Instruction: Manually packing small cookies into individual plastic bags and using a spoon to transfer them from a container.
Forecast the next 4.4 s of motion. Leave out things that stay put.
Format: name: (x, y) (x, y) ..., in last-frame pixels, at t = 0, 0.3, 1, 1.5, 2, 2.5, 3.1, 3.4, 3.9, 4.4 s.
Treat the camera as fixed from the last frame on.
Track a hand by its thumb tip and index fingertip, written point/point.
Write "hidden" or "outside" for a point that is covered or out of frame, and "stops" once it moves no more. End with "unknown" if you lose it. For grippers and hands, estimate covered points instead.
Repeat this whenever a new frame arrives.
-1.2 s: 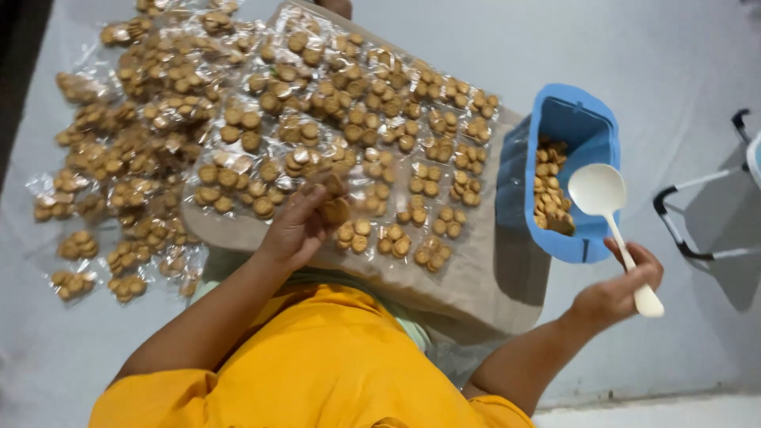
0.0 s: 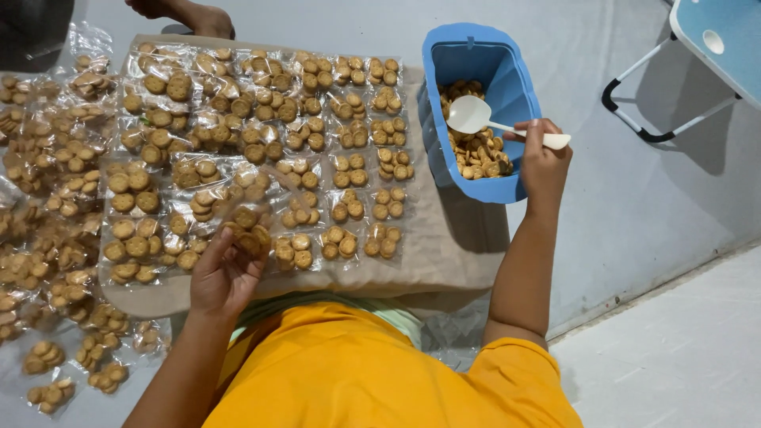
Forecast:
white plastic spoon: (499, 126) (492, 124) (502, 129) (529, 164) (417, 192) (485, 174) (506, 176) (483, 173) stops
small clear bag of cookies: (250, 229) (253, 229) (257, 230) (266, 225) (288, 227) (246, 195) (243, 211) (255, 214) (315, 245) (313, 255)
small round cookie: hidden (453, 105) (447, 109) (467, 129) (342, 173) hidden hidden hidden hidden hidden
left hand: (224, 227)/(232, 218) (228, 229)/(235, 220) (234, 230)/(247, 208) (242, 229)/(256, 204) (260, 230)/(276, 210) (241, 222)/(234, 188) (239, 222)/(240, 194) (251, 222)/(256, 201) (312, 255)/(305, 226) (311, 249)/(310, 240)
right hand: (536, 123)/(513, 133) (524, 123)/(504, 127) (547, 130)/(523, 132) (589, 175)/(568, 172) (476, 201)/(453, 200) (540, 212)/(525, 196) (540, 185)/(535, 173) (529, 213)/(583, 215) (330, 245)/(328, 229) (321, 246)/(319, 243)

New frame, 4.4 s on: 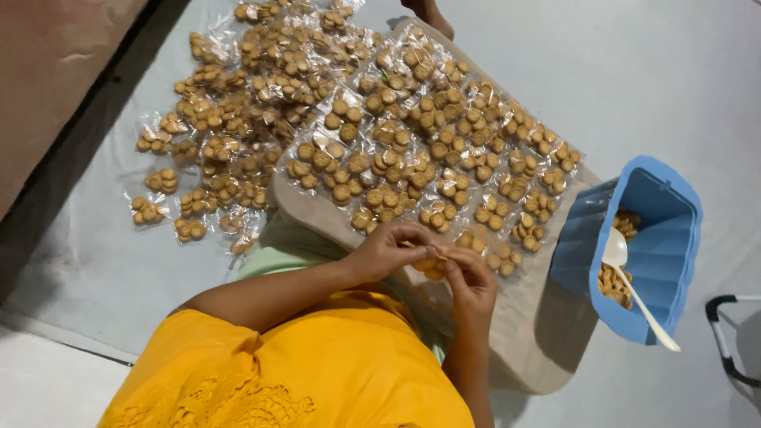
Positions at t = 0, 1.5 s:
small clear bag of cookies: (432, 262) (434, 239)
left hand: (435, 256)/(437, 249) (425, 242)/(436, 224)
right hand: (443, 259)/(443, 255) (430, 262)/(448, 239)

